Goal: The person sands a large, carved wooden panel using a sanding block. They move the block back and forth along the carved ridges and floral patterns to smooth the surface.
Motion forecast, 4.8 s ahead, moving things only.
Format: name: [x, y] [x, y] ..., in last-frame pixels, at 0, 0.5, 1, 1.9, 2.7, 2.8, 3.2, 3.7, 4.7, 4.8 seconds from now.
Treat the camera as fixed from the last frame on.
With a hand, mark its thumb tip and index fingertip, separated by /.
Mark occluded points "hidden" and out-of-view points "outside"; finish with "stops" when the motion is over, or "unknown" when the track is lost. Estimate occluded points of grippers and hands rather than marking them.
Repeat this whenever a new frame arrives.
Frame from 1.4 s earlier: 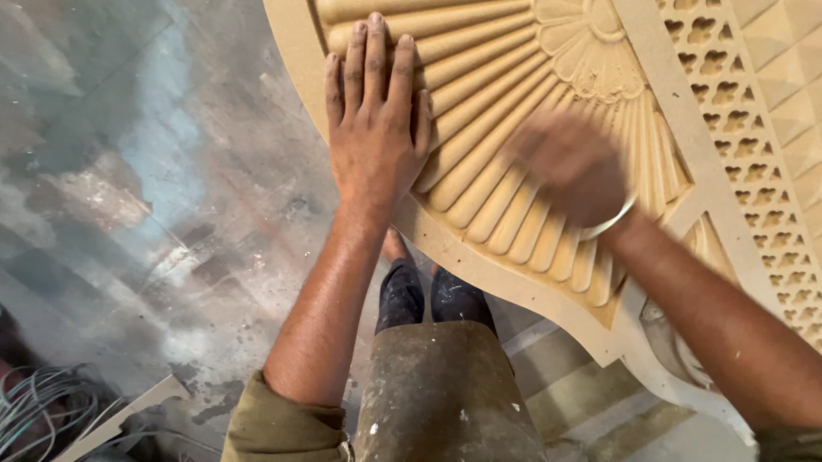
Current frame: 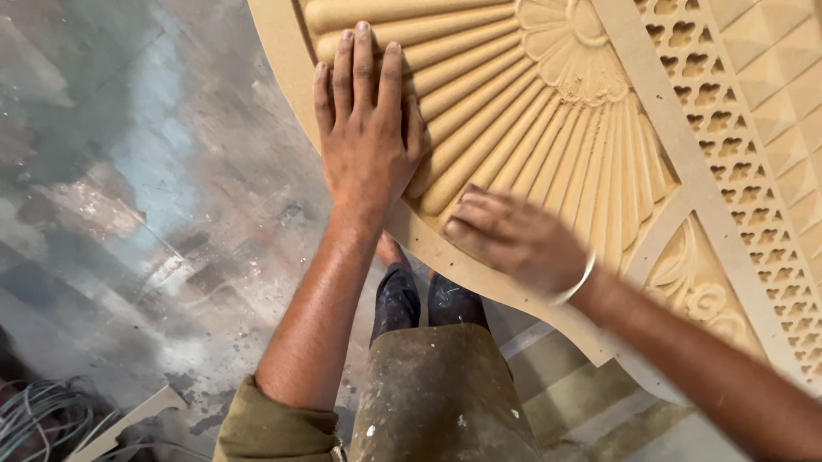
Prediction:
folded reddish-brown sandpaper pad: [467, 200] [489, 174] [536, 124] [518, 144] [531, 135] [533, 134] hidden hidden [474, 257] [491, 226]
left hand: [406, 89]/[387, 33] [406, 91]/[387, 38] [405, 95]/[387, 43] [407, 92]/[389, 41] [409, 104]/[391, 51] [409, 113]/[391, 61] [453, 165]/[443, 103] [437, 256]/[470, 209] [514, 180]/[555, 156] [509, 181]/[554, 156]
right hand: [483, 225]/[461, 200] [510, 181]/[492, 170] [517, 166]/[505, 157] [492, 171]/[486, 166] [492, 182]/[475, 175] [511, 173]/[501, 154] [512, 198]/[488, 183] [503, 267]/[495, 246] [471, 248]/[511, 235] [494, 223]/[530, 208]

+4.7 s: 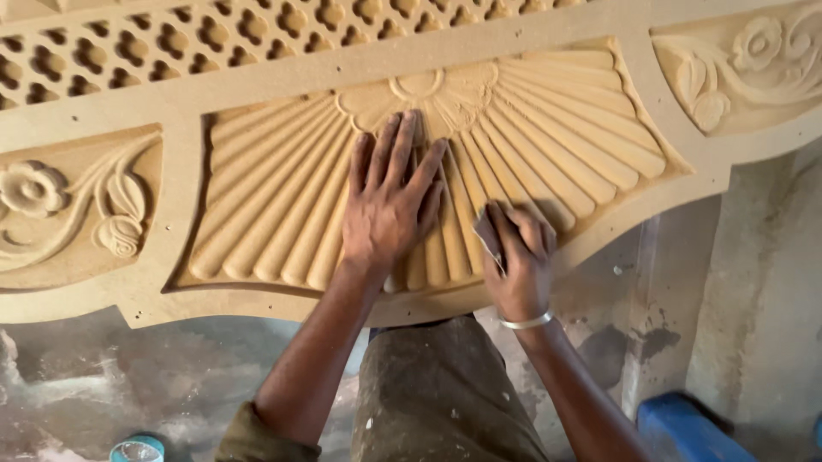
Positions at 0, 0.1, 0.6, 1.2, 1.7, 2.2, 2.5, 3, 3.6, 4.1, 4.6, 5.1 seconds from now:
folded reddish-brown sandpaper pad: [489, 235] [478, 200] [467, 162] [471, 213] [463, 195] [471, 201] [494, 217] [465, 144] [499, 252] [479, 180] [444, 170] [462, 226]
left hand: [437, 177]/[436, 133] [435, 182]/[436, 133] [429, 176]/[410, 123] [434, 178]/[414, 124] [432, 178]/[413, 125] [431, 175]/[413, 120] [430, 174]/[411, 122] [435, 179]/[415, 125] [431, 175]/[414, 120] [433, 177]/[415, 124] [421, 176]/[421, 126] [406, 162]/[400, 114]
right hand: [483, 229]/[492, 193] [481, 193]/[484, 158] [467, 177]/[469, 156] [462, 201]/[458, 173] [467, 190]/[471, 169] [465, 201]/[469, 179] [474, 199]/[493, 191] [464, 169]/[481, 154] [481, 214]/[497, 201] [471, 180]/[489, 162] [460, 217]/[470, 162] [466, 204]/[469, 172]

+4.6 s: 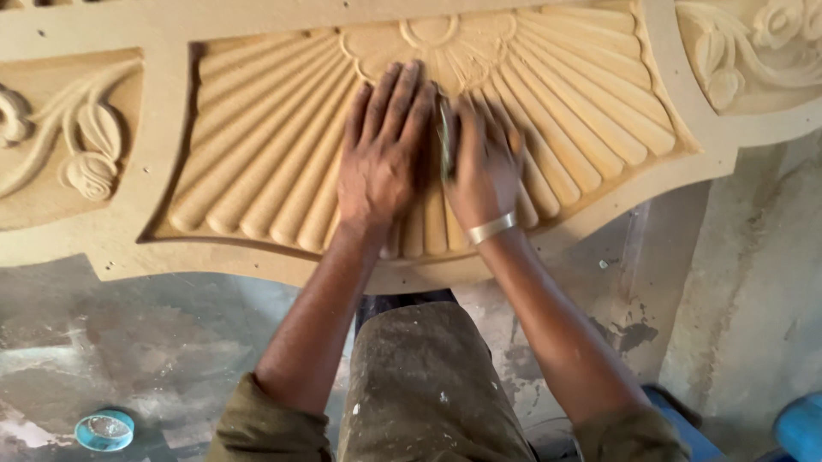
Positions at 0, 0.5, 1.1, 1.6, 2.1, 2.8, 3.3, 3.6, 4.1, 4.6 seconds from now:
folded reddish-brown sandpaper pad: [447, 137] [462, 194] [460, 219] [461, 193] [464, 168] [462, 149] [453, 158] [443, 117] [476, 229] [458, 173]
left hand: [423, 139]/[424, 86] [407, 125]/[403, 73] [409, 129]/[399, 71] [407, 131]/[396, 73] [429, 121]/[410, 68] [423, 126]/[407, 70] [417, 124]/[407, 72] [434, 125]/[411, 67] [421, 114]/[410, 59] [433, 132]/[414, 76]
right hand: [461, 188]/[473, 129] [467, 173]/[472, 138] [476, 230]/[476, 197] [461, 185]/[466, 140] [462, 188]/[471, 132] [469, 167]/[467, 127] [465, 185]/[470, 144] [462, 176]/[465, 129] [478, 213]/[477, 166] [463, 194]/[474, 145]

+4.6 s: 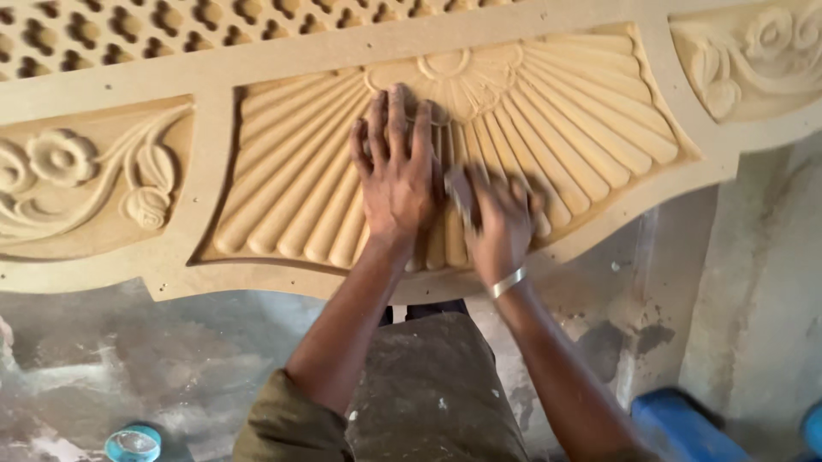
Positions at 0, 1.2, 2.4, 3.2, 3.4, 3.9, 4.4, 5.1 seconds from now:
folded reddish-brown sandpaper pad: [460, 195] [415, 227] [412, 221] [397, 157] [392, 139] [401, 181] [409, 221] [394, 154]
left hand: [436, 156]/[418, 104] [321, 209]/[291, 201] [323, 205]/[290, 197] stops
right hand: [464, 215]/[475, 169] [420, 219]/[409, 224] [432, 225]/[408, 231] [436, 170]/[406, 176] [431, 178]/[405, 184] [451, 205]/[426, 210] [425, 203]/[394, 213] [434, 167]/[403, 178]

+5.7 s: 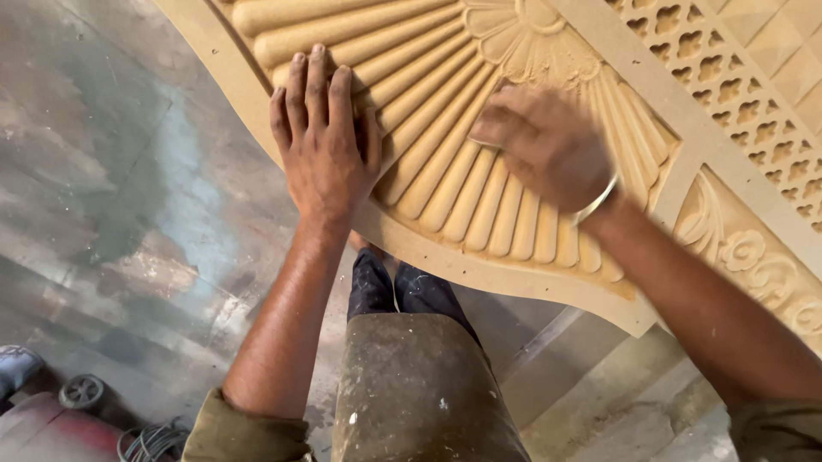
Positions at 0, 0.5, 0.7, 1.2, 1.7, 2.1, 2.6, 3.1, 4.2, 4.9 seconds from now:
folded reddish-brown sandpaper pad: [491, 115] [458, 220] [472, 196] [504, 144] [486, 134] [488, 134] [491, 133] [438, 187] hidden [474, 147]
left hand: [368, 114]/[345, 74] [366, 111]/[342, 70] [367, 111]/[343, 70] [370, 117]/[346, 74] [373, 117]/[350, 73] [373, 117]/[351, 71] [374, 118]/[351, 72] [375, 117]/[348, 69] [368, 112]/[347, 71] [414, 163]/[397, 105]
right hand: [482, 162]/[459, 142] [483, 199]/[457, 188] [502, 184]/[481, 171] [494, 156]/[490, 148] [466, 149]/[470, 139] [457, 157]/[450, 149] [471, 145]/[471, 134] [474, 190]/[432, 183] [447, 210]/[421, 191] [483, 193]/[459, 165]

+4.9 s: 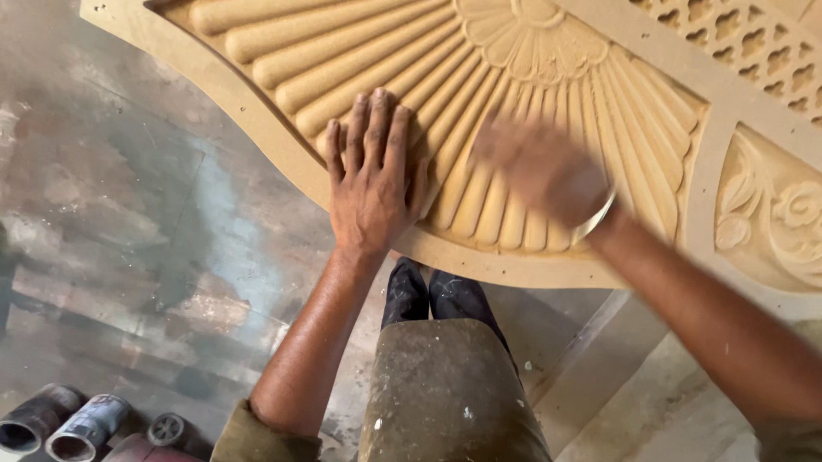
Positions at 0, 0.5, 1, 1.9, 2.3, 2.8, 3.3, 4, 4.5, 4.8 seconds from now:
folded reddish-brown sandpaper pad: [483, 136] [474, 180] [502, 206] [480, 198] [509, 186] [545, 106] [483, 216] [529, 130] [510, 158] [453, 189]
left hand: [424, 162]/[398, 109] [506, 211]/[477, 165] [502, 224]/[506, 188] [479, 195]/[488, 172] [506, 174]/[514, 153] [504, 159]/[516, 134] [466, 233]/[481, 202] [506, 152]/[520, 128] [496, 155]/[511, 136] [449, 198]/[455, 180]
right hand: [499, 180]/[470, 156] [565, 202]/[509, 199] [575, 159]/[557, 149] [564, 163]/[545, 160] [574, 160]/[552, 159] [584, 166]/[557, 167] [589, 166]/[559, 169] [593, 175]/[559, 175] [591, 176]/[562, 177] [596, 174]/[566, 175]

